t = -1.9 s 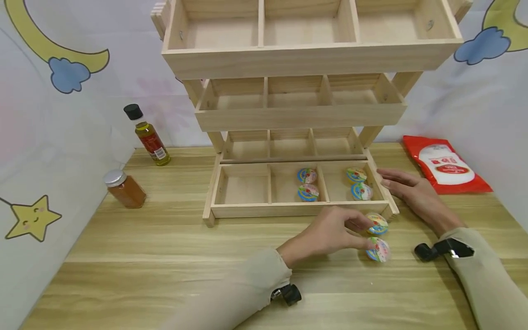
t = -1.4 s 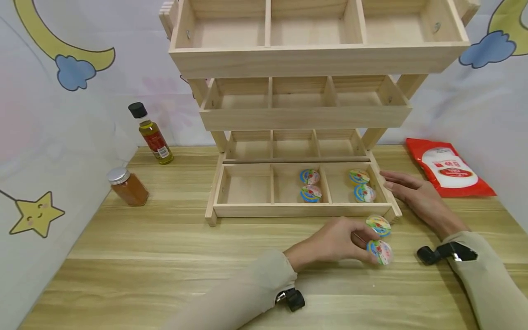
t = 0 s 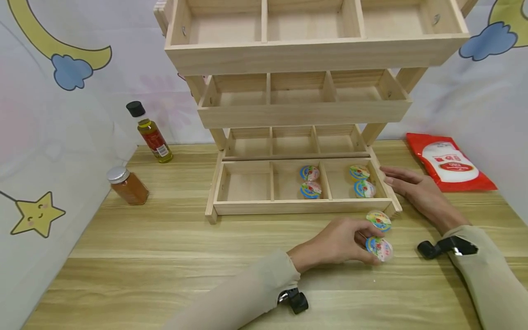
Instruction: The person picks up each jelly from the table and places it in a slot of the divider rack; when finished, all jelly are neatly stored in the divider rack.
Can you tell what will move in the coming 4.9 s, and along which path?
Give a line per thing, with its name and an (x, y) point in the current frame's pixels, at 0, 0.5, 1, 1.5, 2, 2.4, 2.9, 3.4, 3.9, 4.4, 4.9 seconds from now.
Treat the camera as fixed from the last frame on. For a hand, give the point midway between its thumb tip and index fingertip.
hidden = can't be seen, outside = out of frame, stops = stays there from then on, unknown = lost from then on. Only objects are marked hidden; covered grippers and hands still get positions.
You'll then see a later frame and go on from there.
jelly cup with pink and blue lid: (379, 248) (364, 228) (320, 194) (274, 170) (260, 166) (258, 168) (259, 173) stops
left hand: (374, 249) (359, 228) (317, 196) (271, 170) (257, 166) (255, 168) (255, 174) (256, 174) (255, 168) (291, 174) (344, 197)

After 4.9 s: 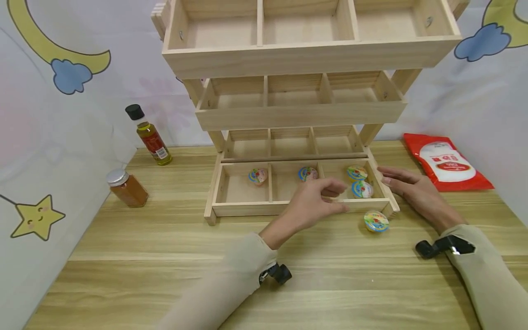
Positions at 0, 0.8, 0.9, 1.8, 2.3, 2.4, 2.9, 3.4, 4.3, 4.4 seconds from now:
jelly cup with yellow-green lid: (376, 222) (376, 222) (377, 221) (379, 222) (379, 224) (379, 224) (379, 224) (376, 222) (323, 194) (314, 191)
left hand: (342, 198) (368, 218) (369, 219) (374, 220) (373, 221) (373, 221) (373, 223) (370, 221) (318, 195) (309, 192)

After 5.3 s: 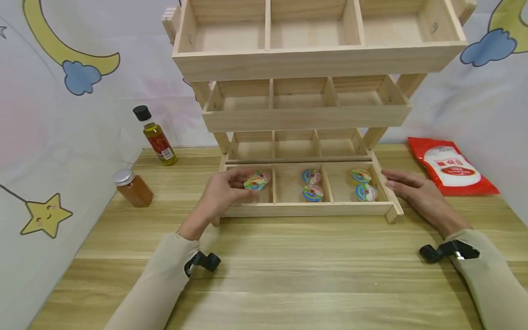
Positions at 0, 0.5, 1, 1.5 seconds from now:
jelly cup with yellow-green lid: (256, 182) (258, 188) (261, 192) (262, 192)
left hand: (251, 182) (256, 188) stops

